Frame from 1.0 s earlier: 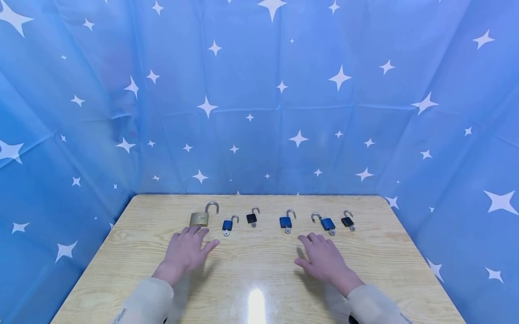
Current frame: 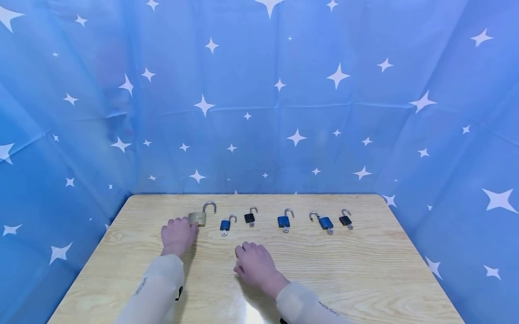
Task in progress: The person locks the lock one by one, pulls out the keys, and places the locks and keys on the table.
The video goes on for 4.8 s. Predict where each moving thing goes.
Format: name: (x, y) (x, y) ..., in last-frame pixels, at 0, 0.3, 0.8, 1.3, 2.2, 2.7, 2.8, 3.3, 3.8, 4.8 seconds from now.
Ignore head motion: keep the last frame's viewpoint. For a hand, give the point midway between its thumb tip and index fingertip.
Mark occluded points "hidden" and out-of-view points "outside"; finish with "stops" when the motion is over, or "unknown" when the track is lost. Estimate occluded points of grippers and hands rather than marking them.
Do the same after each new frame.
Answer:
large brass padlock: (198, 218) (198, 218) (199, 217) (199, 219) (205, 222) (230, 230) (234, 233) (245, 246) (252, 253) (257, 253)
silver key of the brass padlock: hidden hidden hidden hidden (205, 235) (229, 246) (233, 249) (243, 263) (249, 269) (256, 271)
left hand: (198, 225) (199, 222) (201, 221) (203, 225) (206, 224) (232, 233) (236, 236) (249, 247) (256, 253) (260, 257)
right hand: (244, 265) (235, 267) (233, 266) (235, 266) (240, 264) (257, 257) (262, 255) (278, 239) (278, 231) (264, 230)

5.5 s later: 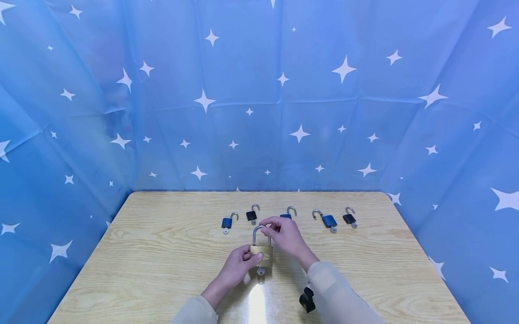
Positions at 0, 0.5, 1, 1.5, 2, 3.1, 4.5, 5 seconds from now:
large brass padlock: (261, 254) (261, 254) (260, 253) (259, 253) (257, 254) (258, 254) (243, 241) (244, 240)
silver key of the brass padlock: (261, 271) (261, 272) (260, 270) (258, 270) (256, 272) (258, 271) (242, 257) (244, 257)
left hand: (268, 254) (269, 255) (269, 251) (267, 251) (264, 252) (266, 249) (249, 237) (249, 238)
right hand: (267, 228) (266, 228) (267, 227) (267, 231) (266, 234) (265, 234) (266, 255) (249, 261)

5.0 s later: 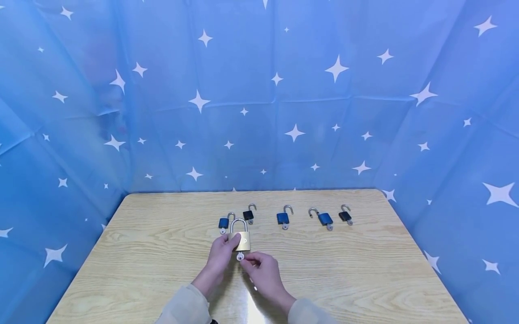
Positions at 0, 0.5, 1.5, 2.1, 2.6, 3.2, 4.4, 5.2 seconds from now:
large brass padlock: (241, 239) (242, 241) (242, 244) (241, 246) (238, 242) (236, 248) (233, 253) (233, 255)
silver key of the brass padlock: (241, 257) (241, 258) (242, 261) (240, 264) (235, 270) (232, 279) (233, 281) (229, 282)
left hand: (246, 237) (247, 238) (247, 241) (247, 242) (244, 239) (237, 246) (237, 252) (232, 245)
right hand: (247, 260) (248, 258) (247, 262) (245, 267) (240, 275) (239, 286) (243, 289) (238, 288)

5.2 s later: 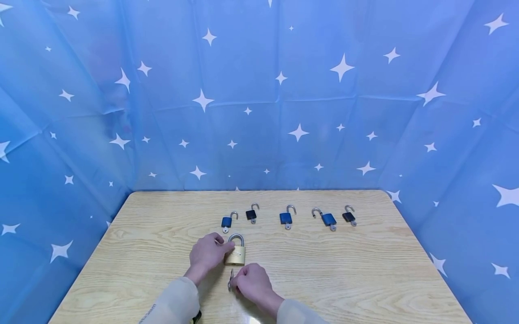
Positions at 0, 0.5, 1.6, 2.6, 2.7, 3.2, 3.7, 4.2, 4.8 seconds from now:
small blue padlock: (227, 221) (227, 221) (227, 221) (227, 220) (227, 220) (227, 221) (226, 222) (226, 218) (249, 233)
silver key of the small blue padlock: (225, 230) (225, 230) (225, 230) hidden hidden hidden hidden hidden (249, 246)
left hand: (235, 244) (228, 240) (225, 236) (233, 222) (233, 222) (234, 227) (232, 228) (232, 221) (257, 234)
right hand: (240, 287) (243, 284) (248, 277) (300, 250) (301, 249) (301, 252) (300, 253) (300, 250) (300, 248)

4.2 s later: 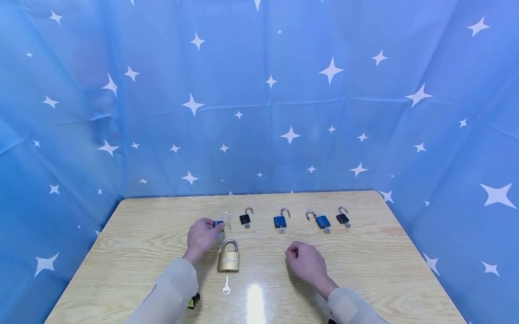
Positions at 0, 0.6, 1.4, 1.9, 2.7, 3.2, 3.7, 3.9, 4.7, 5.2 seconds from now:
small blue padlock: (219, 224) (242, 239) (261, 255) stops
silver key of the small blue padlock: hidden (243, 252) (261, 268) stops
left hand: (225, 226) (251, 239) (271, 256) stops
right hand: (294, 254) (294, 251) (286, 243) (278, 243) (269, 244) stops

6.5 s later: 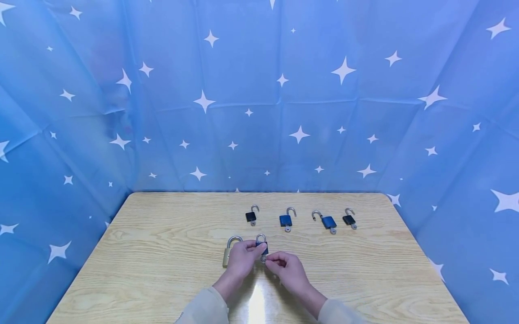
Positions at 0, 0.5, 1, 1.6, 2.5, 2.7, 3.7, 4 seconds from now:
silver key of the small blue padlock: (264, 258) (264, 261) (265, 261) (265, 263) (263, 265) (263, 265) (263, 273) (263, 274)
left hand: (272, 246) (274, 249) (274, 250) (273, 250) (269, 245) (269, 245) (266, 253) (265, 256)
right hand: (272, 261) (271, 260) (271, 261) (272, 263) (269, 266) (269, 267) (269, 280) (270, 281)

